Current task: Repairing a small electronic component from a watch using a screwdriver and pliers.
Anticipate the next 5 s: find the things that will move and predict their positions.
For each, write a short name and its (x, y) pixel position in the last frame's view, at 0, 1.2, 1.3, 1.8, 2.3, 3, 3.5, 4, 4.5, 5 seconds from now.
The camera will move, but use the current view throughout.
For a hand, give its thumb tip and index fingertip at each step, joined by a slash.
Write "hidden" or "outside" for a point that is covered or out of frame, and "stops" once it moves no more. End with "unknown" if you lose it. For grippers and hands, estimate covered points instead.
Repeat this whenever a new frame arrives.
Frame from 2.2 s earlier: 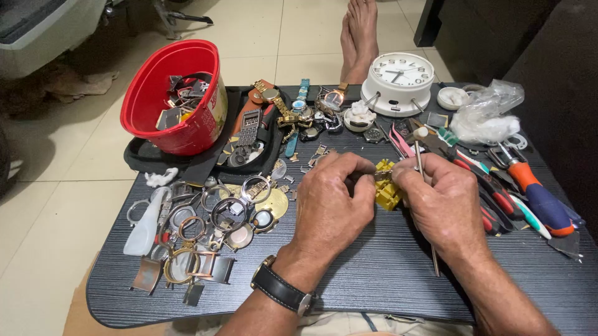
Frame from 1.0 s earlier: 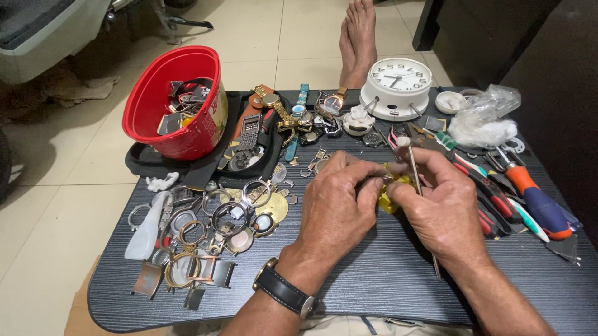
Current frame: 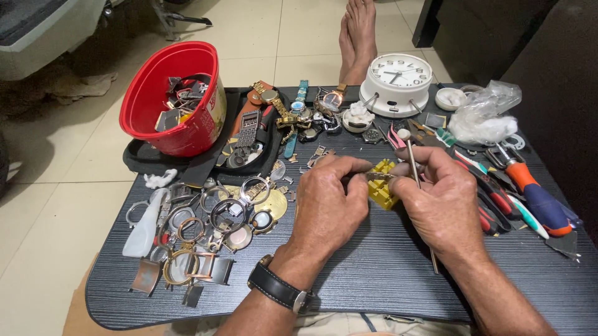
small watchmaker's hammer with metal handle: (415, 170) (433, 167) (427, 169) (418, 177) (416, 175) (417, 176) (415, 177) (413, 177) (412, 177) (430, 174)
small steel pin punch: hidden (374, 153) (370, 151) (360, 153) (363, 155) hidden hidden hidden hidden hidden
left hand: (358, 178)/(368, 170) (363, 171)/(372, 156) (359, 167)/(365, 158) (369, 163)/(368, 162) (369, 166)/(370, 164) (358, 182)/(361, 175) (356, 179)/(361, 176) (359, 177)/(362, 174) (353, 182)/(361, 166) (358, 167)/(369, 155)
right hand: (399, 187)/(399, 157) (435, 165)/(409, 157) (423, 167)/(407, 163) (411, 183)/(408, 178) (408, 183)/(405, 176) (401, 185)/(403, 181) (400, 186)/(401, 183) (397, 186)/(399, 183) (398, 186)/(399, 184) (402, 186)/(412, 162)

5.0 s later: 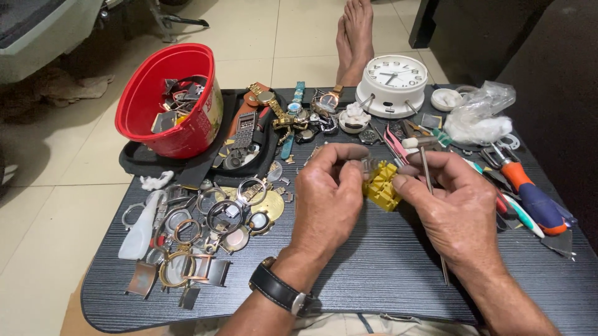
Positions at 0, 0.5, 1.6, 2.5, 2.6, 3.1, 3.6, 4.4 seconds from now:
small watchmaker's hammer with metal handle: (427, 175) (415, 175) (412, 174) (411, 175) (412, 175) (415, 175) (414, 174) (420, 171)
short metal watch band piece: (370, 167) (381, 171) (380, 169) (376, 180) (376, 180) (377, 177) (376, 177) (383, 179)
left hand: (355, 168)/(366, 155) (365, 172)/(373, 158) (368, 179)/(374, 172) (362, 188)/(367, 180) (363, 186)/(366, 179) (363, 182)/(365, 177) (354, 183)/(364, 174) (365, 186)/(373, 172)
right hand: (399, 186)/(409, 162) (398, 190)/(396, 174) (395, 193)/(393, 161) (391, 189)/(391, 168) (392, 186)/(392, 168) (395, 187)/(396, 166) (394, 186)/(395, 169) (402, 182)/(401, 171)

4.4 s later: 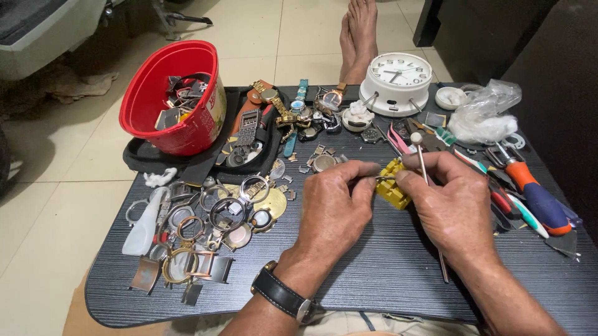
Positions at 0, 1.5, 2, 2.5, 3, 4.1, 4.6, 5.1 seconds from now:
small watchmaker's hammer with metal handle: (423, 170) (422, 171) (432, 171) (430, 171) (433, 170) (431, 171) (442, 168) (439, 170)
yellow plastic watch band holder block: (393, 184) (392, 186) (396, 187) (398, 186) (400, 187) (409, 193) (413, 187) (413, 187)
small steel pin punch: hidden (359, 149) (368, 157) (376, 162) (379, 161) (406, 159) (412, 162) (408, 166)
short metal watch band piece: (386, 177) (385, 182) (395, 182) (395, 182) (398, 182) hidden hidden hidden
left hand: (367, 184)/(376, 170) (367, 160)/(370, 160) (377, 165)/(378, 162) (381, 170)/(382, 165) (385, 169)/(380, 161) (404, 171)/(405, 160) (408, 174)/(410, 162) (403, 181)/(410, 166)
right hand: (404, 181)/(404, 169) (400, 179)/(406, 167) (413, 182)/(409, 166) (412, 184)/(409, 167) (417, 186)/(410, 167) (415, 182)/(407, 167) (440, 174)/(430, 173) (449, 188)/(451, 175)

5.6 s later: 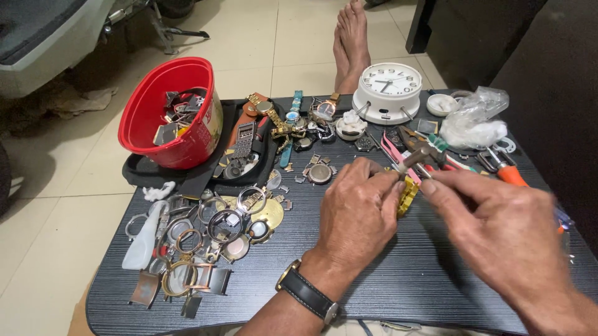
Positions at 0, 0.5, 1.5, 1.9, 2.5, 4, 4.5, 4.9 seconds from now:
small watchmaker's hammer with metal handle: (429, 175) (421, 176) (417, 180) (417, 178) (416, 181) (433, 161) (446, 154) (436, 161)
yellow plastic watch band holder block: (406, 195) (401, 200) (394, 196) (393, 196) (391, 196) (402, 197) stops
small steel pin punch: (399, 174) (397, 177) (377, 166) (372, 165) (370, 167) (394, 168) (395, 170) (385, 165)
left hand: (397, 186)/(400, 182) (394, 187)/(399, 184) (378, 176)/(376, 168) (375, 176)/(371, 169) (374, 175)/(373, 169) (388, 179)/(391, 169) (389, 179)/(390, 168) (381, 176)/(382, 169)
right hand: (437, 192)/(442, 179) (411, 186)/(415, 187) (411, 193)/(413, 186) (411, 188)/(412, 188) (410, 191)/(413, 188) (440, 172)/(436, 164) (451, 172)/(442, 167) (443, 175)/(428, 177)

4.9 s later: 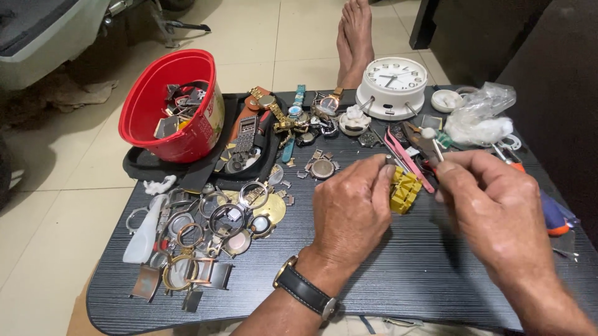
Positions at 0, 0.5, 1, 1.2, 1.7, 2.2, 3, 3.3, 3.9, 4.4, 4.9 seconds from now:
small watchmaker's hammer with metal handle: (440, 157) (429, 170) (427, 171) (428, 169) (433, 165) (434, 171) (463, 158) (462, 154) (422, 173) stops
small steel pin punch: (389, 160) (378, 162) (383, 162) (393, 164) (400, 166) (398, 168) (401, 165) (397, 168) (385, 160) (368, 165) (368, 162)
left hand: (385, 171)/(385, 164) (377, 171)/(378, 169) (381, 172)/(380, 168) (391, 174)/(389, 168) (390, 178)/(394, 168) (390, 179)/(396, 167) (392, 178)/(394, 167) (390, 180)/(392, 170) (381, 173)/(384, 166) (373, 176)/(371, 170) (373, 171)/(370, 167)
right hand: (448, 171)/(432, 173) (427, 181)/(421, 186) (430, 183)/(421, 181) (430, 183)/(424, 177) (446, 188)/(446, 170) (450, 194)/(445, 174) (469, 173)/(474, 152) (470, 172)/(474, 156) (414, 188)/(417, 186) (401, 187)/(416, 186) (399, 186)/(416, 185)

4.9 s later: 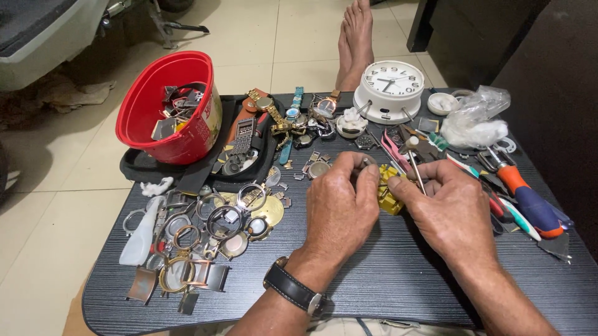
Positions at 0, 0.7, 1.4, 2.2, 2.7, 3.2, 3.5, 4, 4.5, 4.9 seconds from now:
small watchmaker's hammer with metal handle: (417, 173) (417, 173) (416, 171) (416, 172) (416, 173) (416, 172) (416, 174) (436, 158) (419, 170) (415, 170)
small steel pin punch: (366, 162) (364, 162) (354, 161) (360, 163) (360, 163) (363, 162) (385, 165) (388, 168) stops
left hand: (371, 172)/(369, 168) (369, 171)/(368, 169) (361, 168)/(361, 168) (367, 171)/(367, 167) (367, 170)/(365, 167) (369, 170)/(367, 165) (382, 174)/(382, 166) (382, 179)/(386, 167) (380, 182)/(385, 176) (382, 183)/(385, 176)
right hand: (397, 187)/(414, 185) (396, 187)/(413, 184) (393, 185)/(414, 182) (392, 185)/(412, 186) (392, 184)/(412, 184) (392, 184)/(411, 184) (395, 186)/(412, 189) (442, 170)/(443, 158) (434, 185)/(431, 178) (402, 183)/(410, 186)

